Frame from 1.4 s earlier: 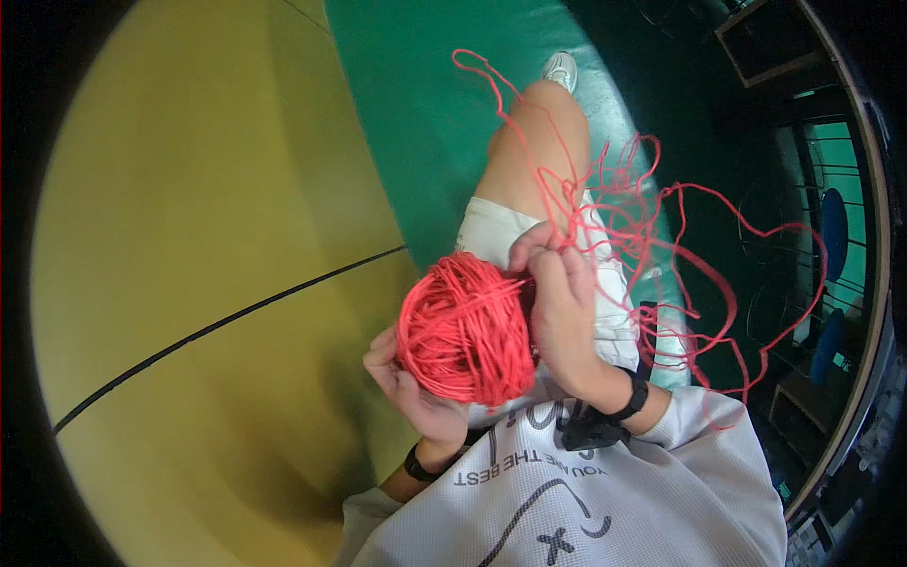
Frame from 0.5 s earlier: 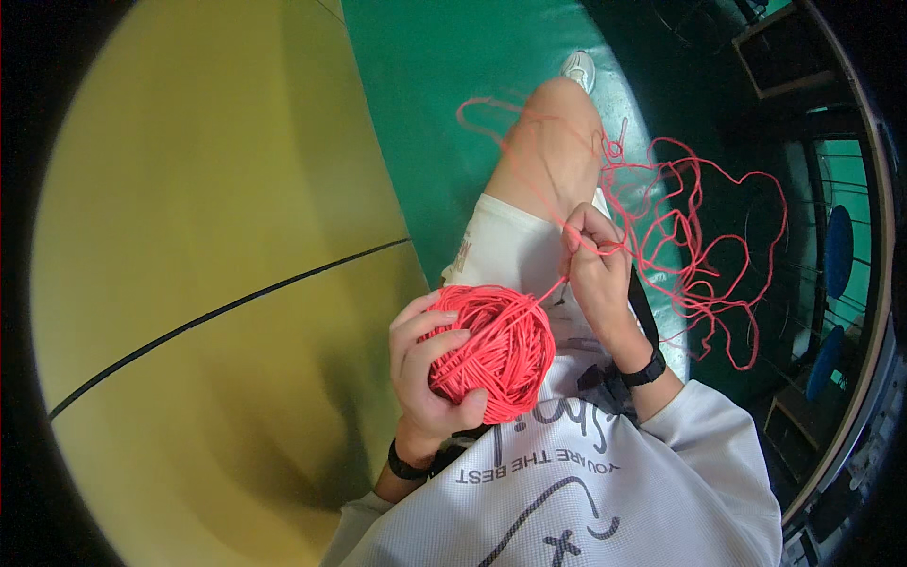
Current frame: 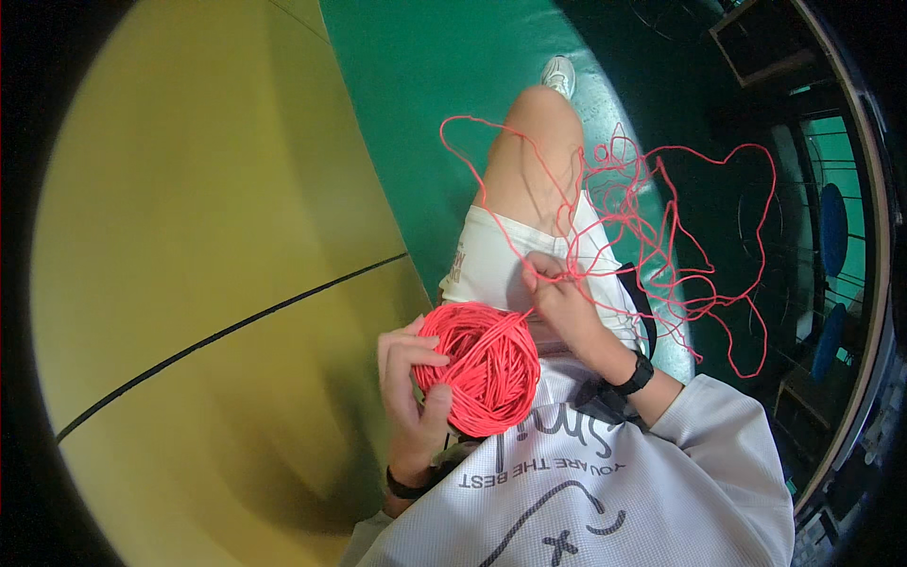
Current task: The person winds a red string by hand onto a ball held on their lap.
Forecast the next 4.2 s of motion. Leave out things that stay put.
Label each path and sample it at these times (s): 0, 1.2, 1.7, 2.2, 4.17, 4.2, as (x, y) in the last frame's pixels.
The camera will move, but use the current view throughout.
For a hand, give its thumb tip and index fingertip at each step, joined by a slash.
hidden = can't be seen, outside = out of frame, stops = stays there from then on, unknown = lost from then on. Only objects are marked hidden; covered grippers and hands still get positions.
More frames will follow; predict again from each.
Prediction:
ball of red string: (478, 367) (557, 382) (504, 355) (476, 349) (517, 342) (517, 341)
loose tangled red string: (633, 234) (668, 263) (650, 260) (646, 228) (631, 258) (631, 257)
left hand: (453, 381)/(438, 352) (556, 460)/(580, 409) (517, 367)/(502, 332) (446, 337)/(447, 318) (453, 367)/(446, 312) (462, 367)/(455, 306)
right hand: (537, 275)/(532, 284) (610, 359)/(611, 373) (506, 302)/(504, 311) (619, 226)/(602, 269) (575, 275)/(572, 299) (573, 274)/(572, 296)

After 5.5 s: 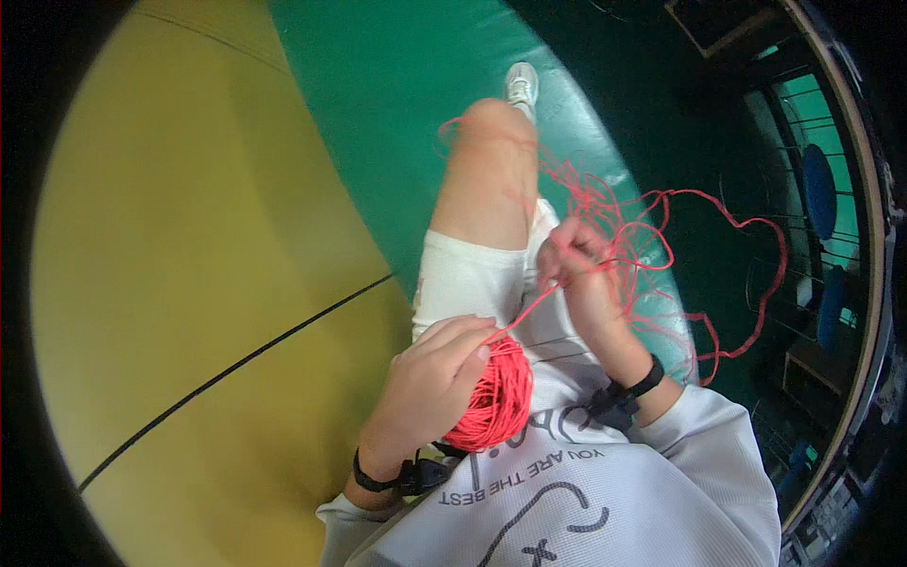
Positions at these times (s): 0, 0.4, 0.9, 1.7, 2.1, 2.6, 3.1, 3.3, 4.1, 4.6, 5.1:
loose tangled red string: (612, 234) (707, 224) (638, 231) (609, 222) (635, 211) (653, 235) (594, 235) (598, 238) (614, 198) (597, 236) (628, 237)
left hand: (482, 348)/(491, 322) (477, 347)/(493, 332) (496, 351)/(511, 335) (505, 347)/(514, 337) (496, 346)/(509, 337) (492, 348)/(511, 338) (491, 360)/(512, 349) (491, 360)/(513, 347) (516, 353)/(536, 344) (510, 356)/(536, 345) (510, 348)/(531, 336)
right hand: (555, 248)/(563, 261) (687, 242)/(650, 227) (640, 232)/(624, 241) (611, 241)/(601, 257) (630, 236)/(616, 250) (628, 264)/(612, 273) (644, 241)/(654, 210) (609, 252)/(605, 236) (645, 205)/(629, 228) (600, 271)/(606, 282) (665, 239)/(664, 232)

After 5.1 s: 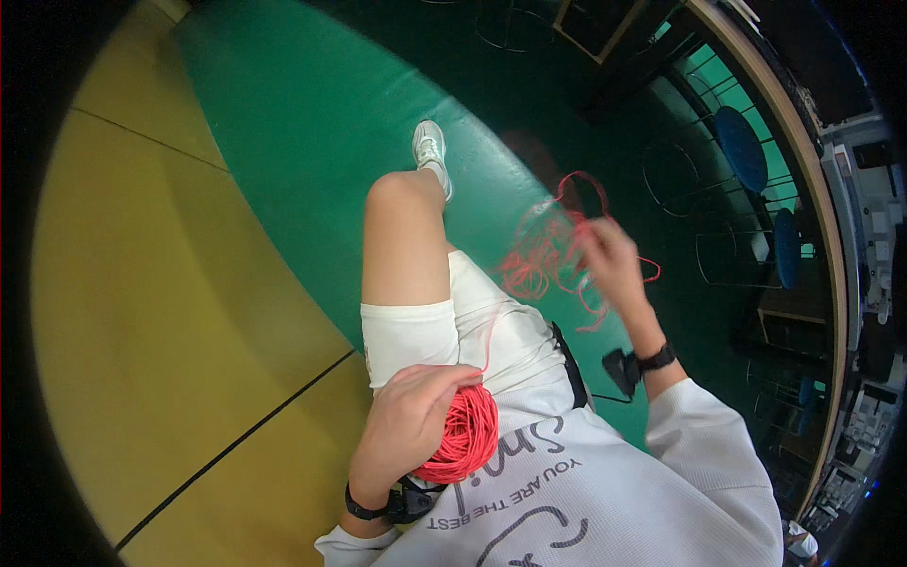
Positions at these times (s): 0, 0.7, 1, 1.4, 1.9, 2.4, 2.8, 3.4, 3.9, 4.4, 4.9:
loose tangled red string: (548, 255) (589, 242) (599, 250) (616, 259) (517, 261) (512, 277) (536, 209) (527, 273) (523, 221) (496, 218) (503, 222)
left hand: (454, 385)/(472, 370) (444, 384)/(460, 376) (444, 384)/(457, 380) (429, 374)/(443, 372) (435, 381)/(448, 378) (436, 385)/(451, 380) (432, 374)/(445, 377) (435, 382)/(448, 379) (445, 389)/(458, 381) (445, 377)/(449, 359) (454, 384)/(398, 317)
right hand: (584, 244)/(582, 239) (626, 212)/(624, 210) (621, 264)/(632, 253) (695, 215)/(703, 214) (603, 296)/(601, 286) (507, 264)/(509, 265) (589, 181)/(597, 213) (513, 329)/(530, 276) (532, 236)/(520, 228) (457, 370)/(425, 335) (469, 357)/(439, 325)

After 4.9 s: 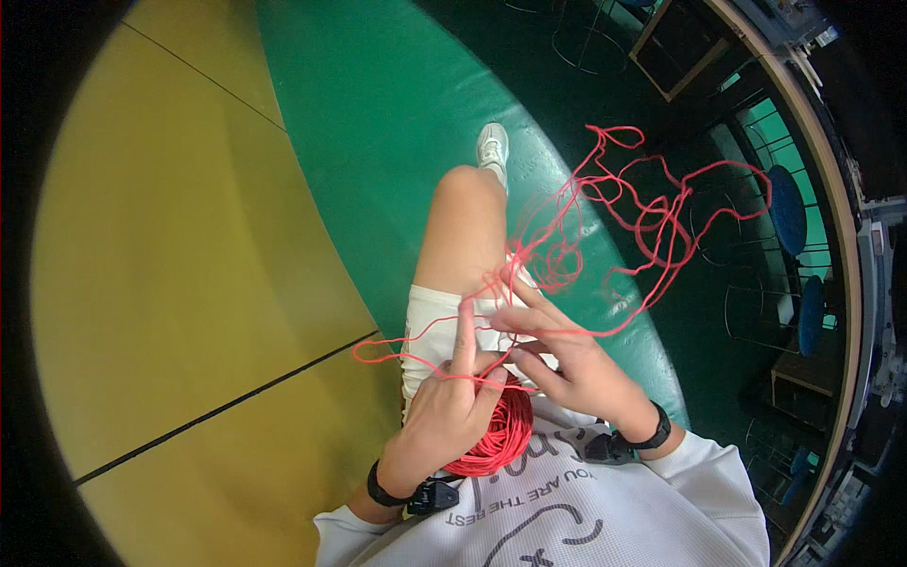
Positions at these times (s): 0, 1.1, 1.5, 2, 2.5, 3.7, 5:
ball of red string: (486, 427) (485, 418) (486, 420) (484, 419) (483, 422) (479, 418) (474, 411)
loose tangled red string: (581, 227) (616, 263) (561, 221) (545, 241) (544, 254) (556, 274) (554, 269)
left hand: (499, 376)/(457, 299) (491, 363)/(432, 292) (488, 369)/(441, 289) (480, 375)/(442, 299) (493, 387)/(459, 297) (474, 366)/(486, 361) (463, 401)/(462, 334)
right hand: (523, 351)/(501, 314) (751, 274)/(746, 264) (554, 333)/(548, 290) (535, 377)/(553, 378) (521, 365)/(517, 353) (531, 439)/(516, 417) (510, 455)/(478, 390)

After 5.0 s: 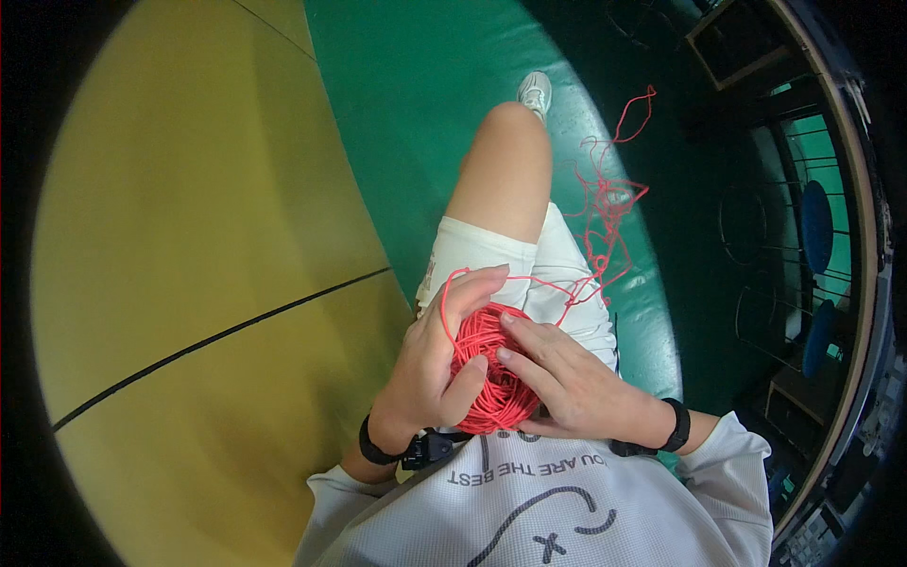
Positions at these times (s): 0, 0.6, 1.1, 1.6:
ball of red string: (490, 369) (488, 357) (503, 342) (509, 324)
loose tangled red string: (607, 220) (586, 212) (599, 214) (586, 213)
left hand: (481, 356)/(491, 277) (378, 341)/(402, 345) (471, 352)/(437, 293) (474, 325)/(440, 265)
right hand: (519, 422)/(500, 344) (536, 405)/(529, 312) (554, 396)/(555, 283) (571, 393)/(582, 260)

